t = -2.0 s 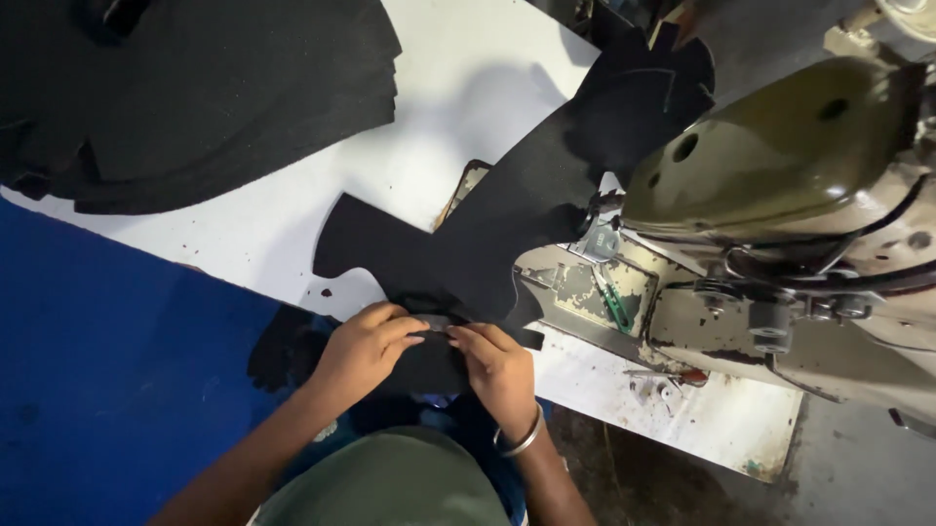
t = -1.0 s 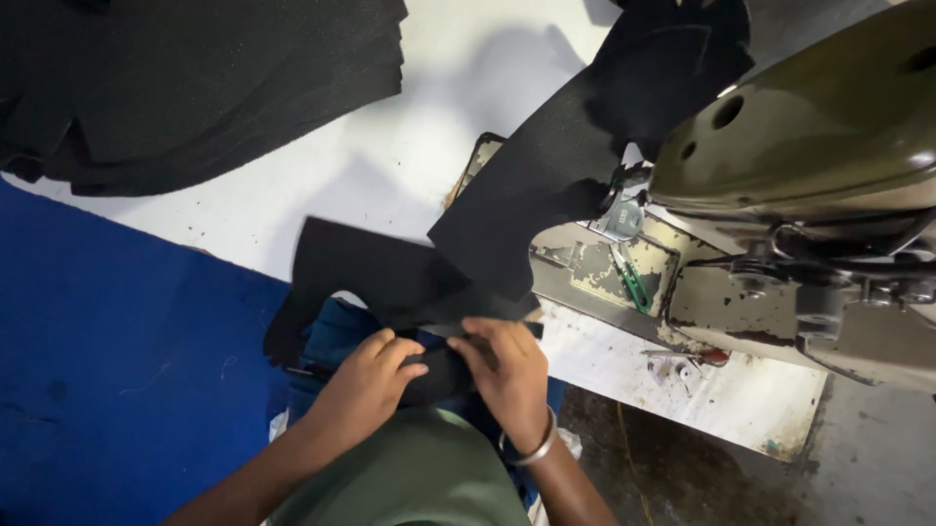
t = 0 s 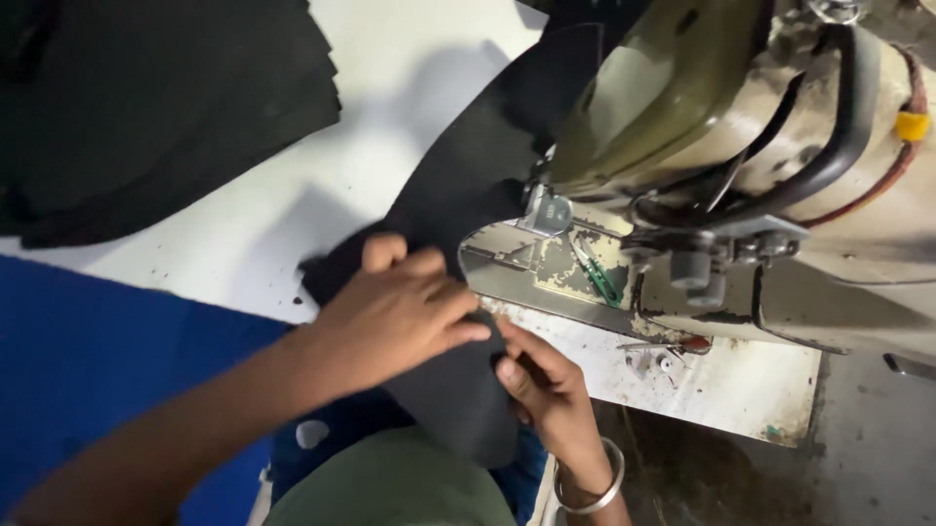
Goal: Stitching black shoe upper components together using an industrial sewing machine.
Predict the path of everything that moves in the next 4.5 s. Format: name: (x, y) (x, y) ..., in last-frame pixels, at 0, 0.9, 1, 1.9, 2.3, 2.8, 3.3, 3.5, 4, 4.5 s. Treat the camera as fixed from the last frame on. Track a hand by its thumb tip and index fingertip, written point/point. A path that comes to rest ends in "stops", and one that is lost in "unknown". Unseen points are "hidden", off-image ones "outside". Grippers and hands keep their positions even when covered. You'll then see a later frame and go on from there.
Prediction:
black shoe upper piece: (439, 373) (462, 241) (463, 236) (531, 251) (518, 262) (501, 222) (489, 226) (489, 223) (499, 241) (503, 237)
left hand: (478, 336)/(462, 307) (509, 204)/(507, 144) (511, 195)/(507, 138) (544, 278)/(548, 273) (514, 278)/(507, 273) (509, 263)/(520, 258) (524, 262)/(511, 230) (525, 240)/(504, 199) (536, 175)/(507, 162) (468, 188)/(475, 197)
right hand: (496, 368)/(495, 327) (505, 254)/(525, 262) (508, 251)/(529, 266) (548, 353)/(551, 331) (553, 329)/(565, 308) (563, 355)/(547, 313) (550, 326)/(495, 299) (549, 318)/(498, 286) (537, 294)/(503, 264) (513, 319)/(511, 304)

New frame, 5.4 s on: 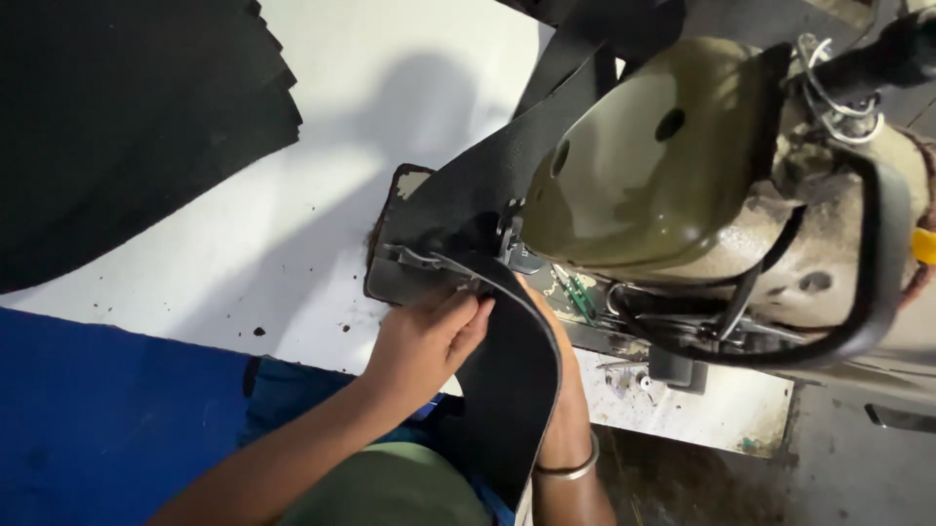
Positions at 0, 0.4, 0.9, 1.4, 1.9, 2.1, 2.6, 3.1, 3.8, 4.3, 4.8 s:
black shoe upper piece: (475, 248) (477, 272) (467, 266) (446, 275) (472, 241) (462, 239) (466, 234) (466, 218) (439, 182) stops
black shoe upper piece: hidden hidden hidden hidden hidden hidden hidden hidden outside outside (321, 360)
left hand: (487, 311)/(463, 320) (466, 224)/(467, 214) (487, 174)/(512, 156) (569, 171)/(568, 147) (479, 274)/(462, 181) (453, 253)/(449, 186) (467, 212)/(473, 166) (469, 176)/(474, 135) (227, 229)/(210, 207) outside (334, 423)/(331, 375)
right hand: (535, 303)/(510, 277) (508, 276)/(471, 273) (513, 269)/(474, 261) (499, 281)/(483, 283) (495, 285)/(485, 299) (494, 291)/(480, 290) (494, 277)/(485, 282) (750, 361)/(794, 367) (589, 281)/(599, 264) (560, 253)/(562, 235) (384, 366)/(423, 319)

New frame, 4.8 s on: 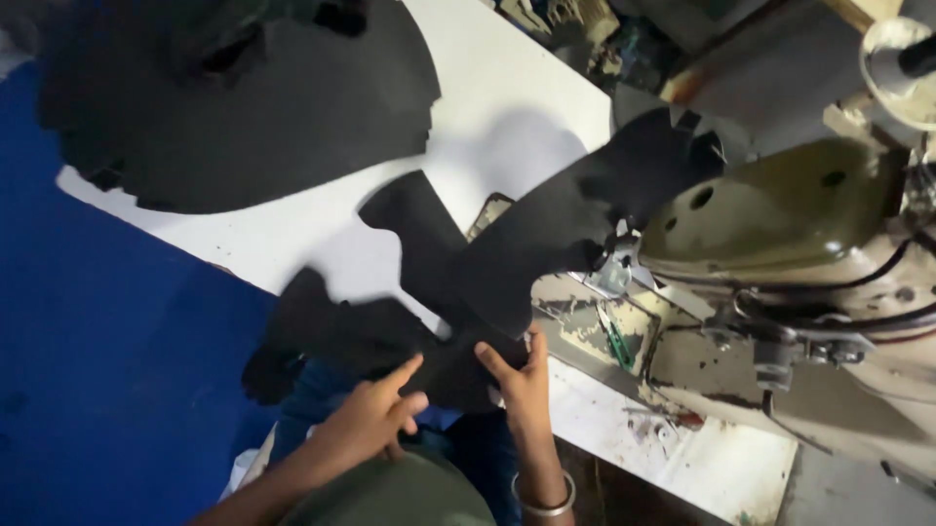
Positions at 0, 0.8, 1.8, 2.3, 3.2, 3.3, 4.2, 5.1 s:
black shoe upper piece: (431, 329) (429, 321) (438, 357) (450, 357) (573, 311) (575, 301) (571, 255) (604, 288)
left hand: (417, 390)/(410, 351) (435, 373)/(436, 362) (442, 420)/(438, 393) (453, 417)/(443, 403) (609, 297)/(623, 249) (605, 291)/(622, 241) (535, 214)/(523, 200) (596, 317)/(591, 314)
right hand: (478, 348)/(508, 320) (469, 375)/(468, 366) (451, 381)/(469, 395) (471, 421)/(469, 402) (592, 334)/(579, 308) (590, 331)/(577, 306) (592, 338)/(602, 324) (598, 364)/(621, 342)

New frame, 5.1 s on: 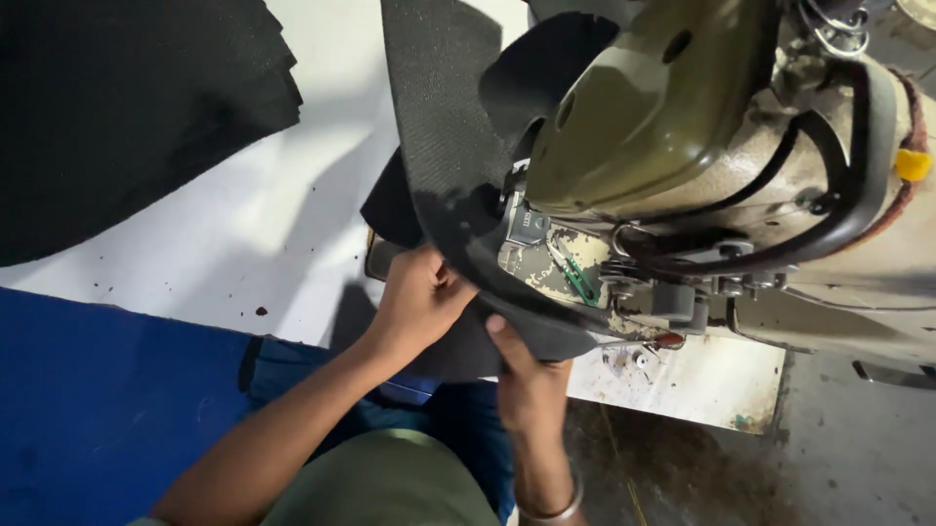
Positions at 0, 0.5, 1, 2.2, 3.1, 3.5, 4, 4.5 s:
black shoe upper piece: (468, 241) (455, 233) (431, 241) (426, 225) (446, 236) (480, 257) (454, 252) (455, 260)
left hand: (481, 272)/(473, 270) (465, 264)/(466, 271) (408, 250)/(420, 235) (464, 244)/(441, 205) (420, 224)/(431, 221) (466, 263)/(469, 281) (466, 286)/(457, 294) (469, 208)/(442, 158)
right hand: (497, 324)/(524, 290) (509, 323)/(522, 288) (519, 359)/(500, 299) (494, 324)/(450, 295) (473, 329)/(468, 318) (521, 345)/(511, 331) (514, 279)/(490, 262) (497, 256)/(447, 255)

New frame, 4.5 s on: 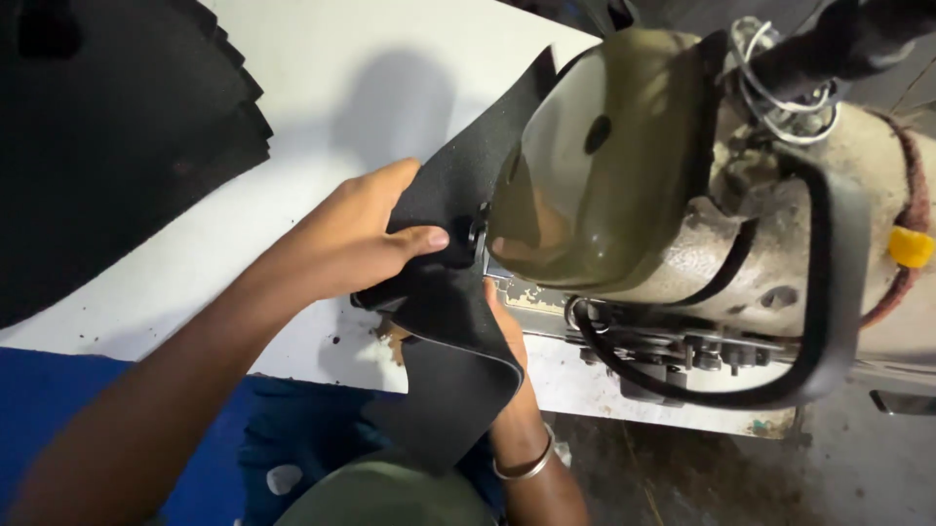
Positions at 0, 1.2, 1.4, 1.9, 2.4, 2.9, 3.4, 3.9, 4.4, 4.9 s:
black shoe upper piece: (446, 278) (417, 291) (447, 209) (442, 238) (425, 255) (430, 189) stops
black shoe upper piece: hidden hidden hidden hidden hidden hidden outside outside (346, 375) (340, 371)
right hand: (486, 279)/(430, 280) (476, 284)/(472, 305) (475, 286)/(465, 299) (476, 301)/(464, 281) (598, 345)/(608, 344) (783, 366)/(835, 389) (569, 200)/(579, 182) (461, 349)/(472, 324) (410, 374)/(436, 323) (362, 402)/(354, 377)

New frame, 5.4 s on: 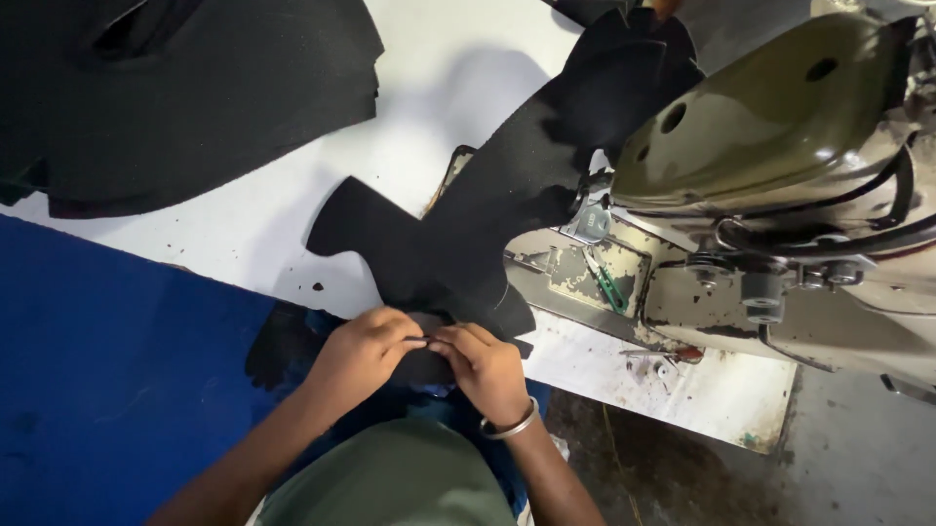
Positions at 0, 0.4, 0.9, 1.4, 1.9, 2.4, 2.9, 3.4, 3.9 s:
black shoe upper piece: (409, 285) (403, 332) (410, 339) (423, 336) (528, 376) (542, 264) (534, 246) (580, 218) (575, 237)
left hand: (416, 344)/(413, 335) (413, 368)/(394, 363) (427, 409)/(423, 379) (439, 402)/(434, 386) (562, 328)/(558, 310) (587, 242)/(597, 191) (576, 205)/(569, 154) (516, 262)/(517, 239) (572, 261)/(573, 267)
right hand: (438, 349)/(441, 331) (436, 371)/(440, 363) (448, 371)/(460, 372) (463, 396)/(463, 377) (565, 359)/(565, 334) (581, 282)/(564, 258) (577, 259)/(588, 278) (572, 355)/(611, 279) (582, 343)/(589, 322)

